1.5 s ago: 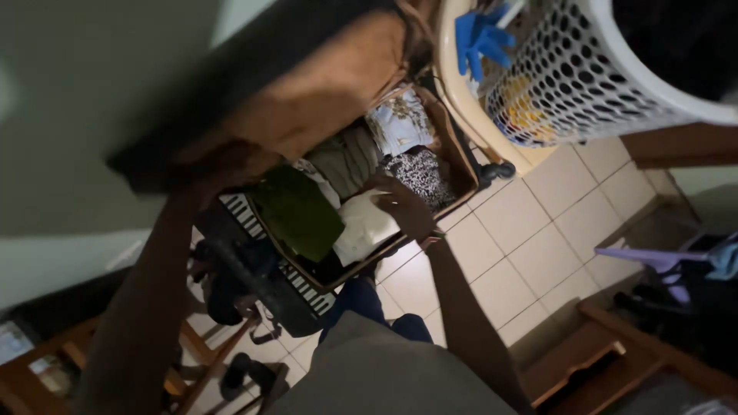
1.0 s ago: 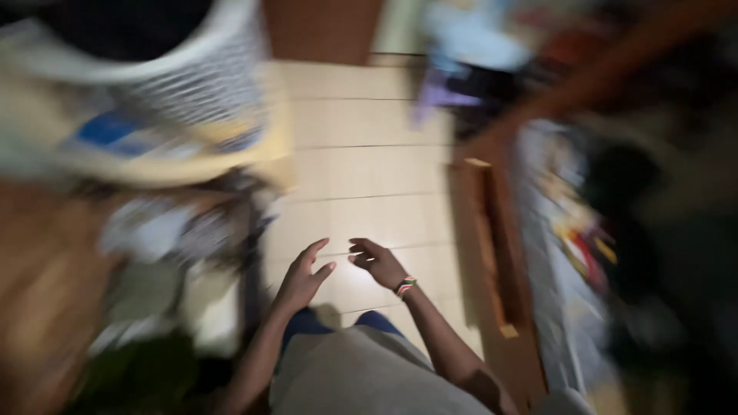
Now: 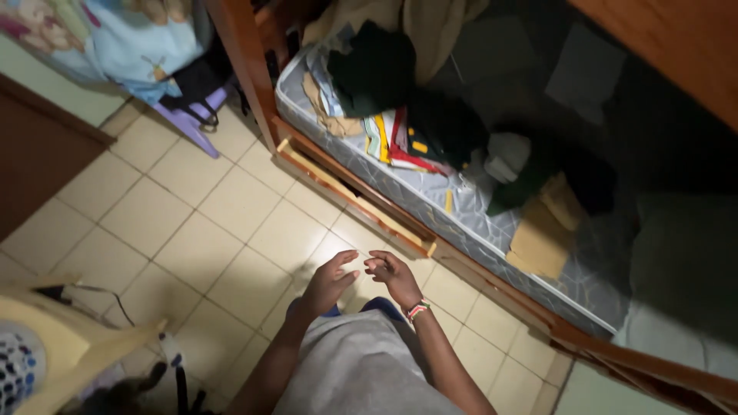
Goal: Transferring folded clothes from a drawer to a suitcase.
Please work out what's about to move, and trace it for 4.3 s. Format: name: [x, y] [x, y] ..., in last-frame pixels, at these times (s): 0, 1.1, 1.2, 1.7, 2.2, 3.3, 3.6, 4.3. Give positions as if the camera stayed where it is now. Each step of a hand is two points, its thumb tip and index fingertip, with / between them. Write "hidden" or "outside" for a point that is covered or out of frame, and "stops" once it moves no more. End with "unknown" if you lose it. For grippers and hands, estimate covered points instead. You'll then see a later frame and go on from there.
dark green folded garment: [374, 69] [375, 70] [381, 70] [305, 85] [94, 401] outside outside outside
left hand: [356, 271]/[355, 251] [331, 183]/[320, 174] [328, 178]/[318, 169] [322, 173]/[275, 146] [156, 390]/[146, 369] outside outside outside
right hand: [373, 263]/[370, 252] [394, 96]/[399, 102] [397, 91]/[395, 94] [330, 137]/[332, 126] outside/[113, 397] outside outside outside

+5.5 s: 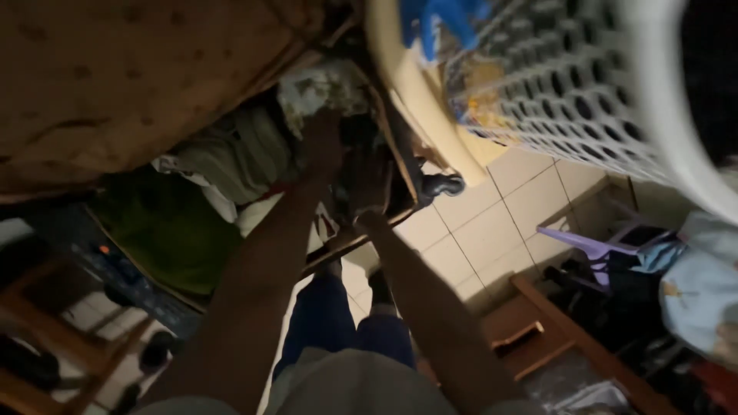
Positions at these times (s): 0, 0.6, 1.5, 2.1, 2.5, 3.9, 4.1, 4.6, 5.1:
dark green folded garment: [357, 156] [367, 175] stops
blue and white plaid garment: hidden hidden hidden hidden hidden outside outside outside [456, 392]
left hand: [340, 132]/[336, 131] [448, 335]/[462, 316] outside outside outside outside outside outside outside/[304, 411]
right hand: [349, 187]/[359, 157] [450, 335]/[464, 319] outside outside outside outside outside outside [461, 358]/[455, 320]

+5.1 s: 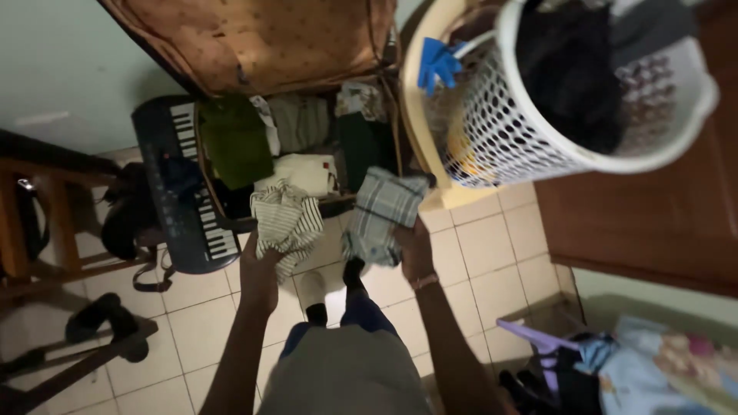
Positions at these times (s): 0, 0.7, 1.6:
cream striped garment: [286, 221] [320, 169] [311, 119]
blue and white plaid garment: [384, 214] [351, 90] [295, 34]
left hand: [282, 249]/[273, 224] [309, 183]/[302, 171] [254, 103]/[266, 67]
right hand: [393, 230]/[396, 207] [359, 126]/[347, 116] [372, 117]/[382, 118]

